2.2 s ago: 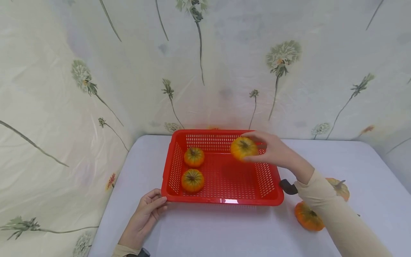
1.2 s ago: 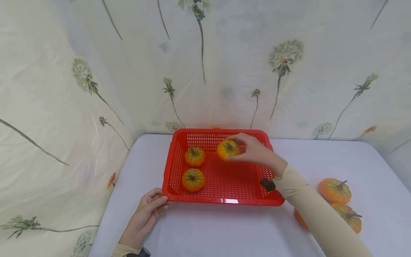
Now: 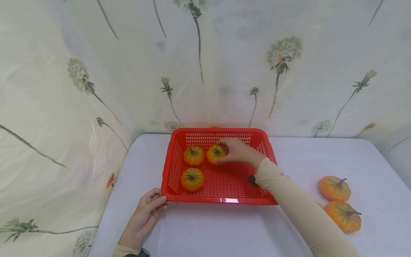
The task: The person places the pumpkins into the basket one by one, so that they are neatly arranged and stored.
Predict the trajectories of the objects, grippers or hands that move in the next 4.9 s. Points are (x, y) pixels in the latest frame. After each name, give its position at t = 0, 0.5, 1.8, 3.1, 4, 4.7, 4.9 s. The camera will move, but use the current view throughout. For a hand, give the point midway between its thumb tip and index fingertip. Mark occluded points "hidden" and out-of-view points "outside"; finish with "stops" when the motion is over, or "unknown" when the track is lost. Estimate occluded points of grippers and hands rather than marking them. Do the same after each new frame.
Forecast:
right hand: (222, 153) (221, 153) (221, 153) (225, 147) (257, 143) (284, 162) (291, 168)

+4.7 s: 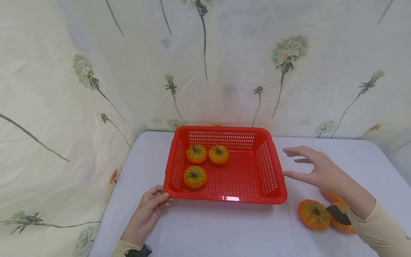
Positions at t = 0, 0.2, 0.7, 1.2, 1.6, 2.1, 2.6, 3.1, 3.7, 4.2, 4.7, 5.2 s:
small orange pumpkin: (314, 214) (314, 214) (314, 214) (314, 214) (313, 210) (311, 198) (313, 185) (312, 176) (295, 170) (279, 164) (261, 161) (248, 161)
right hand: (288, 162) (294, 168) (303, 199) (309, 211) (311, 208) (308, 196) (312, 182) (311, 173) (293, 167) (278, 163) (263, 162) (250, 162)

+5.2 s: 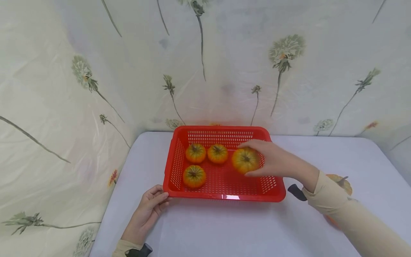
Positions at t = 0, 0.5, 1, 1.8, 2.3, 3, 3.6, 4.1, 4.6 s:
small orange pumpkin: (246, 160) (235, 161) (223, 166) (222, 173) (218, 176) stops
right hand: (248, 161) (238, 162) (226, 165) (226, 171) (222, 176) (225, 169) (234, 165) (248, 157) (269, 153)

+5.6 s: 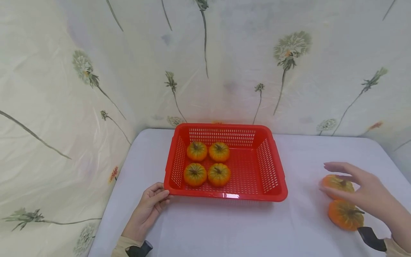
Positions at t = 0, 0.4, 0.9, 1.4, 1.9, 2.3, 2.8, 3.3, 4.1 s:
small orange pumpkin: (346, 214) (346, 214) (346, 214) (344, 218) (344, 218) (342, 215) (332, 205) (322, 191) (303, 171)
right hand: (325, 175) (342, 186) (344, 199) (342, 206) (342, 207) (342, 205) (333, 195) (321, 184) (304, 167)

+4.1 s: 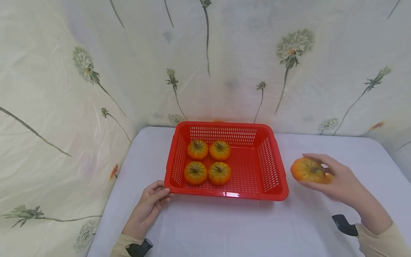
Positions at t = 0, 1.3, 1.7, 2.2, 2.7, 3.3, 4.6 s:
small orange pumpkin: (308, 171) (270, 154) (259, 149) (249, 145) (241, 145) (241, 149) (240, 152)
right hand: (306, 167) (271, 153) (260, 147) (250, 145) (243, 144) (242, 146) (240, 148)

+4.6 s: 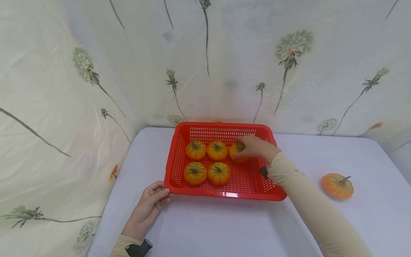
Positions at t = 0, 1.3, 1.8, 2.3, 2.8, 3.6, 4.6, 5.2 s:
right hand: (240, 149) (242, 147) (245, 143) (254, 139) (269, 138) (307, 147) (337, 174) (337, 181)

